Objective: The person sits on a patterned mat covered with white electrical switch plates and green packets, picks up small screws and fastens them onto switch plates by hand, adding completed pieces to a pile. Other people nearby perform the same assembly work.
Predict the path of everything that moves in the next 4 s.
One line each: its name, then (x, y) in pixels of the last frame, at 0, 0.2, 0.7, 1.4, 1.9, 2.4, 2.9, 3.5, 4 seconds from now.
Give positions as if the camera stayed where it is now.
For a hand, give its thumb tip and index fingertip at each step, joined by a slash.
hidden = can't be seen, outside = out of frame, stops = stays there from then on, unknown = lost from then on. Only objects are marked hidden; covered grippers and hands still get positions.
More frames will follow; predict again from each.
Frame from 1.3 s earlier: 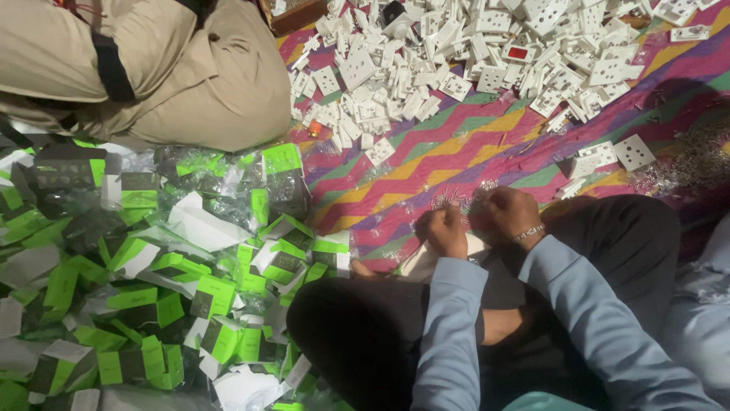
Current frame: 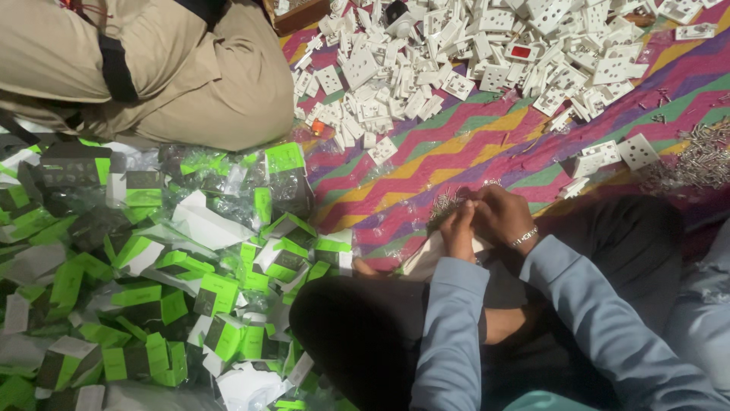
right hand: (476, 203)/(480, 197) (474, 209)/(473, 200) (473, 213)/(471, 203) (477, 204)/(479, 207) (475, 206)/(476, 205) (470, 211)/(470, 216) (474, 202)/(473, 198) (469, 207)/(468, 207) (473, 204)/(473, 199)

